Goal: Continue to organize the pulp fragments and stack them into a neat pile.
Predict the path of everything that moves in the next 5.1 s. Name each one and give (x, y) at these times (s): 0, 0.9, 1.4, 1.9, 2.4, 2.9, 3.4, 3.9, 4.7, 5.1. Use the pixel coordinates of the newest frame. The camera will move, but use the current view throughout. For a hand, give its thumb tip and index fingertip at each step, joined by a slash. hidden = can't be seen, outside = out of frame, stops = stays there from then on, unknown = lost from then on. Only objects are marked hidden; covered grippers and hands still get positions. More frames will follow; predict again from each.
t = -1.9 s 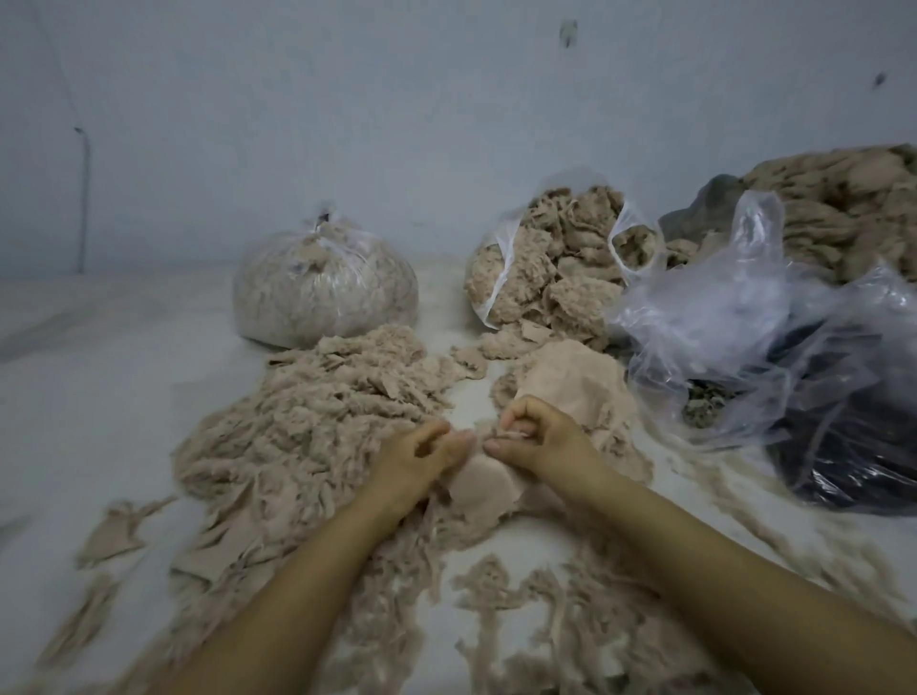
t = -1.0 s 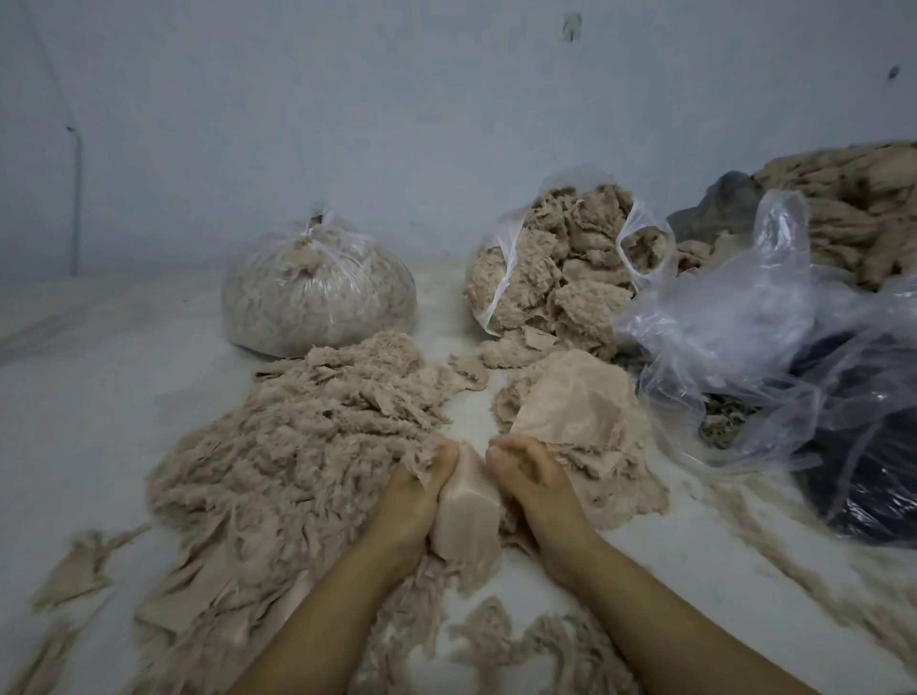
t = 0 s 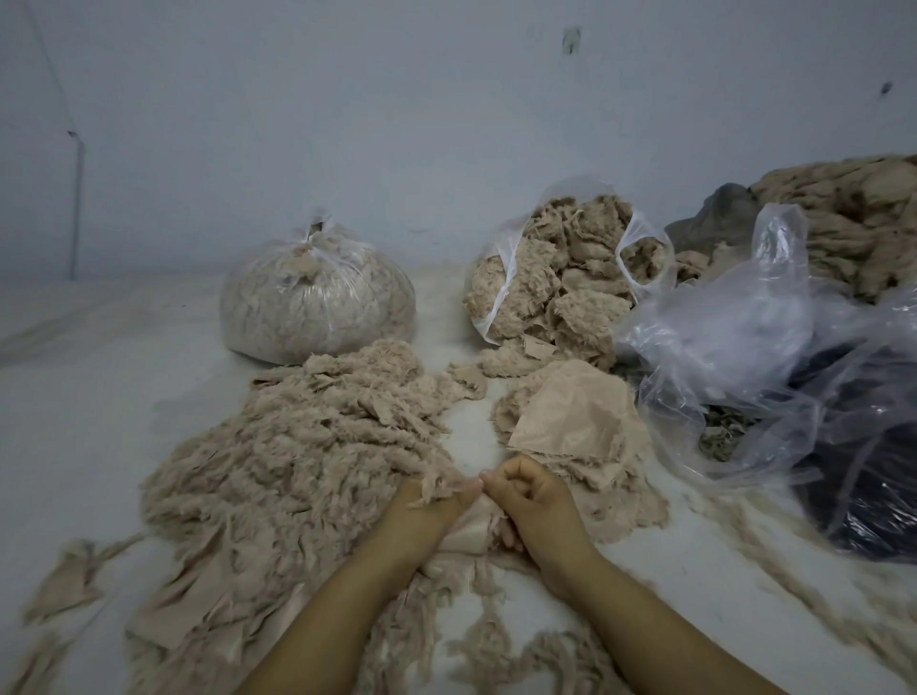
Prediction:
beige pulp sheet fragment: (468, 522) (430, 497) (430, 495) (446, 502) (478, 499) (496, 465) (583, 410) stops
clump of shredded beige pulp: hidden hidden hidden hidden hidden hidden hidden (368, 587) (367, 561) (376, 474)
left hand: (480, 477)/(489, 494) (408, 412)/(416, 431) (407, 415)/(411, 437) (446, 425)/(436, 447) (467, 426)/(477, 442) (397, 423)/(413, 445) (450, 561)/(413, 562) (428, 559)/(421, 538) (351, 502)/(300, 462) (257, 444)/(282, 457)
right hand: (479, 473)/(491, 493) (454, 518)/(458, 526) (443, 517)/(457, 545) (446, 501)/(459, 479) (469, 433)/(480, 466) (530, 405)/(517, 433) (508, 438)/(511, 440) (470, 547)/(498, 529) (417, 564)/(439, 538) (502, 426)/(504, 447)

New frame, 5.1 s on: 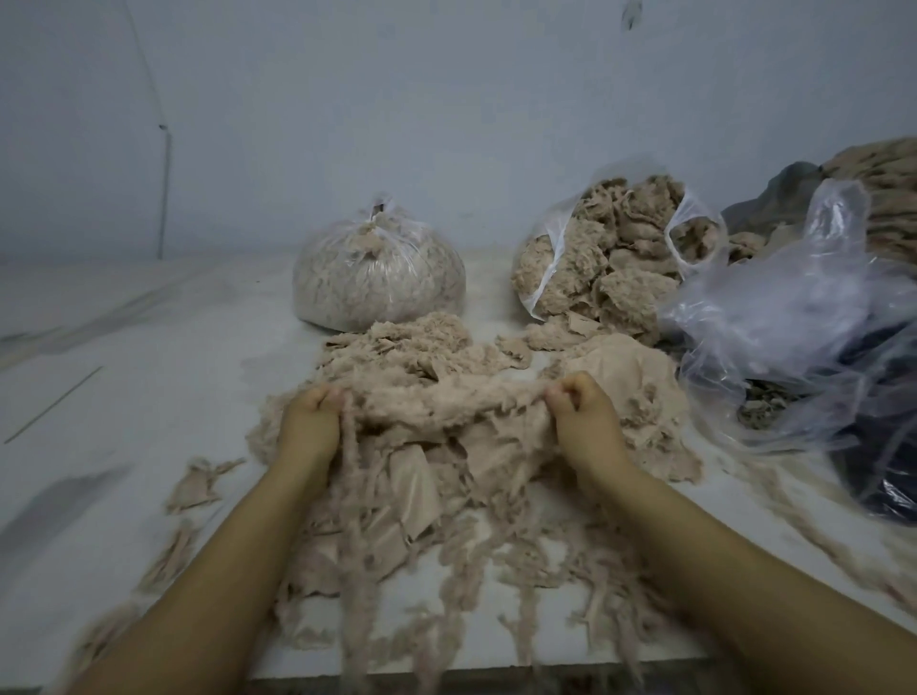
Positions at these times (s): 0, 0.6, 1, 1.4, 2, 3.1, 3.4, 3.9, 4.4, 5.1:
beige pulp sheet fragment: hidden hidden (509, 437) (558, 396) (524, 428) (527, 393) (532, 393) (577, 395) (645, 351) (645, 351)
clump of shredded beige pulp: (437, 416) (430, 459) (466, 456) (468, 455) (505, 506) (505, 506) (505, 506) (505, 506) (505, 506) hidden
left hand: (338, 388)/(356, 401) (416, 418)/(427, 412) (474, 459)/(443, 396) (425, 458)/(418, 410) (526, 397)/(531, 412) (496, 370)/(499, 389) (482, 372)/(479, 397) (450, 376)/(451, 399) (464, 429)/(482, 422) (481, 403)/(474, 434)
right hand: (547, 384)/(548, 401) (437, 454)/(446, 423) (533, 389)/(529, 405) (587, 367)/(579, 387) (537, 374)/(514, 387) (530, 360)/(504, 390) (530, 370)/(522, 383) (567, 365)/(566, 376) (542, 381)/(545, 378) (532, 410)/(530, 419)

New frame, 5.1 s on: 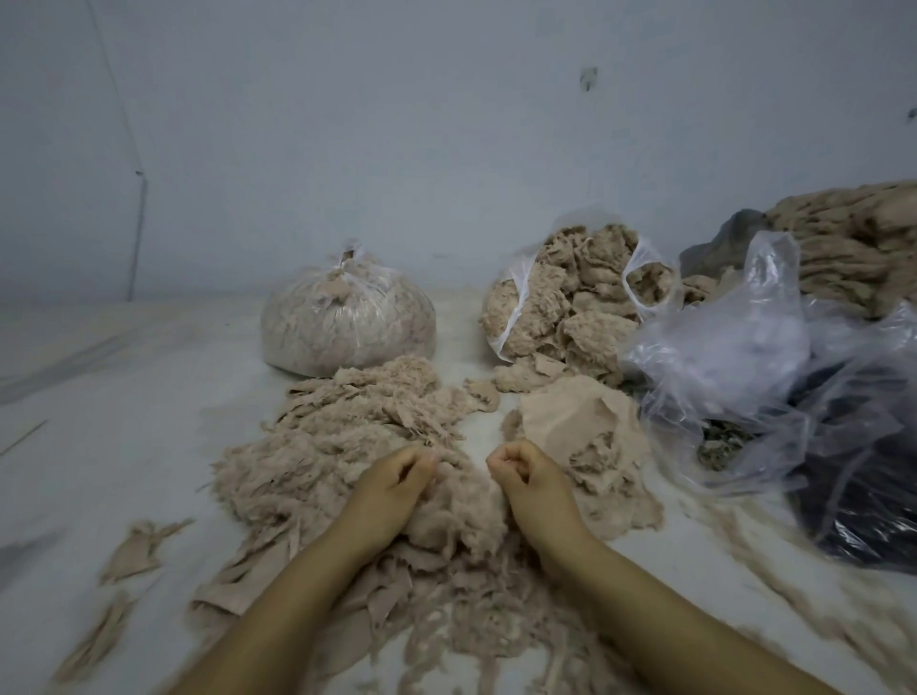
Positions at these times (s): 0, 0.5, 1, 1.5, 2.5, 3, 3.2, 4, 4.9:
beige pulp sheet fragment: (461, 502) (460, 493) (490, 493) (490, 497) (460, 528) (511, 494) (527, 470) (519, 450) (567, 417)
left hand: (439, 452)/(431, 485) (422, 454)/(434, 468) (464, 439)/(465, 468) (443, 426)/(450, 457) (464, 446)/(453, 480) (419, 416)/(425, 453) (503, 463)/(503, 460) (504, 516)/(501, 521) (486, 472)/(471, 477)
right hand: (491, 458)/(488, 467) (452, 493)/(471, 471) (510, 422)/(518, 461) (530, 433)/(518, 470) (509, 442)/(511, 485) (528, 418)/(537, 450) (541, 413)/(540, 442) (551, 402)/(540, 425) (578, 368)/(579, 380)

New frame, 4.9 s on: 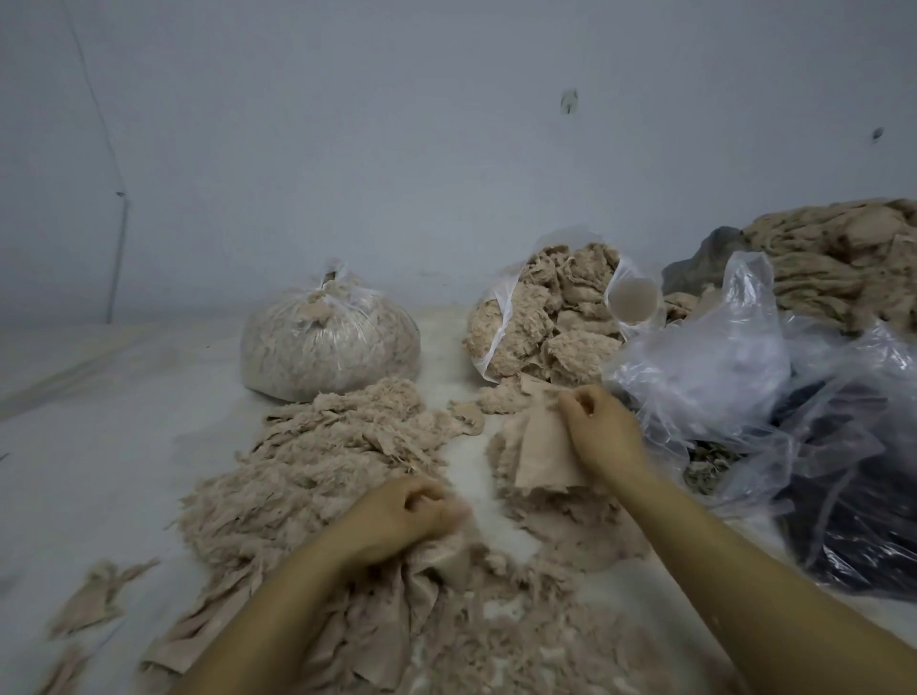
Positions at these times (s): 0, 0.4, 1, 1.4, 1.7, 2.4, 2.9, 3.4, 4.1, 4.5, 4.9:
beige pulp sheet fragment: (549, 447) (570, 457) (570, 457) (570, 457) (570, 457) (570, 457) (570, 457) hidden hidden hidden hidden
beige pulp sheet fragment: (437, 552) (442, 547) (436, 508) (437, 518) (434, 520) (487, 487) (497, 487) (562, 433) stops
beige pulp sheet fragment: hidden hidden hidden hidden hidden hidden hidden (434, 543) (438, 554) (460, 543) (500, 517)
left hand: (467, 506)/(453, 510) (433, 481)/(441, 495) (421, 460)/(419, 484) (416, 440)/(415, 466) (397, 454)/(406, 469) (452, 491)/(444, 511) (493, 477)/(503, 484) (410, 518)/(436, 499) (424, 472)/(428, 492) (436, 487)/(441, 518) (457, 504)/(454, 505)
right hand: (561, 392)/(563, 404) (450, 503)/(464, 522) (513, 463)/(506, 493) (452, 544)/(472, 569) (466, 549)/(476, 576) (514, 441)/(511, 459) (509, 436)/(501, 461) (566, 417)/(585, 404) (431, 498)/(438, 531) (470, 473)/(462, 494) (511, 443)/(510, 471)

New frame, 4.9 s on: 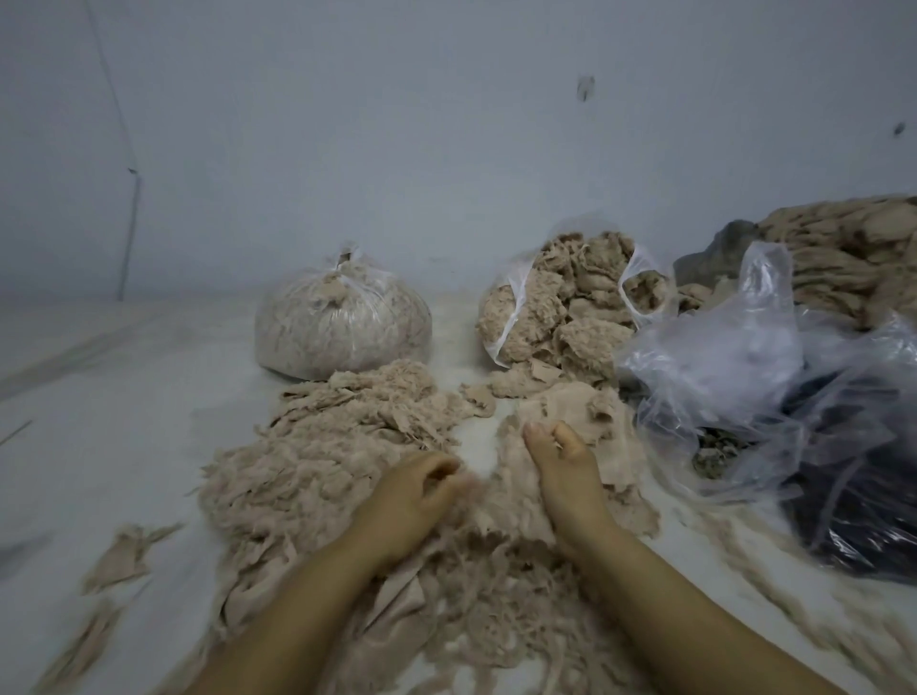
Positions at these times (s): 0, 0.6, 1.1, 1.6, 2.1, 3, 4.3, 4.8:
beige pulp sheet fragment: (516, 490) (483, 523) (470, 512) (500, 498) (535, 445) (582, 422) stops
beige pulp sheet fragment: hidden hidden hidden hidden hidden (387, 611) (466, 522) (516, 522)
left hand: (473, 477)/(470, 479) (470, 456)/(484, 465) (442, 440)/(460, 456) (382, 429)/(399, 447) (425, 436)/(431, 469) (390, 579)/(412, 549) (386, 528)/(400, 496) (378, 483)/(390, 465)
right hand: (528, 421)/(526, 447) (491, 436)/(473, 416) (487, 462)/(493, 485) (506, 453)/(514, 478) (540, 407)/(534, 406) (455, 597)/(453, 579) (456, 478)/(453, 490) (477, 448)/(474, 449)

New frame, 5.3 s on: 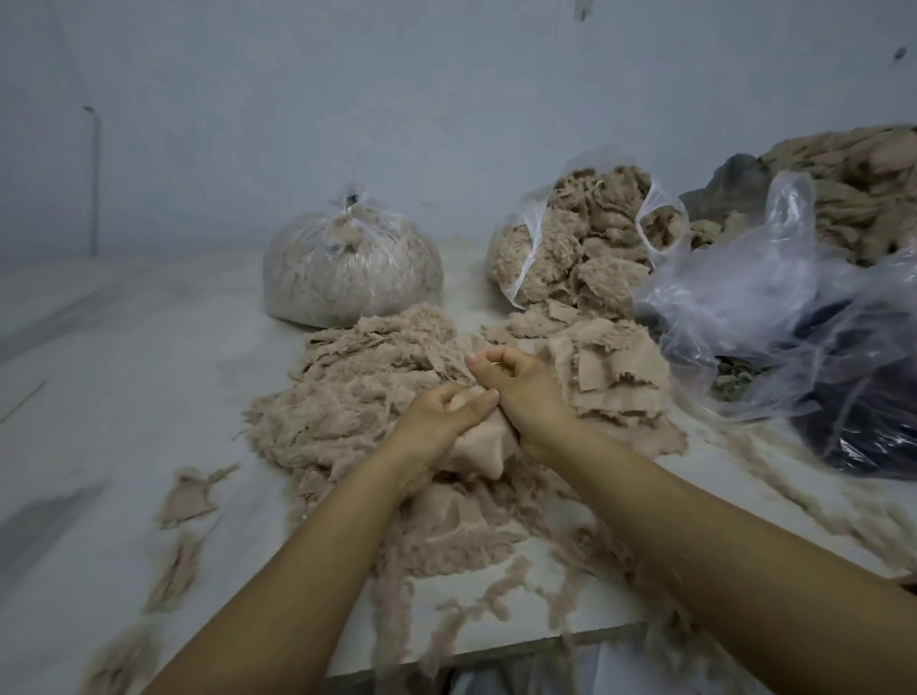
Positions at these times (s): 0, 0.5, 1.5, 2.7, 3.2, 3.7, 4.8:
beige pulp sheet fragment: (480, 437) (461, 413) (518, 386) (607, 335) stops
beige pulp sheet fragment: hidden hidden hidden (483, 405) (493, 405) (528, 400) (525, 378)
left hand: (505, 392)/(492, 408) (457, 366)/(471, 385) (513, 336)/(528, 346) (460, 426)/(464, 430) (437, 406)/(451, 407) (515, 366)/(515, 383) (481, 341)/(480, 371)
right hand: (466, 356)/(473, 370) (541, 374)/(557, 415) (539, 371)/(518, 395) (516, 380)/(521, 399) (516, 388)/(524, 397) (530, 363)/(538, 342) (554, 330)/(556, 365)

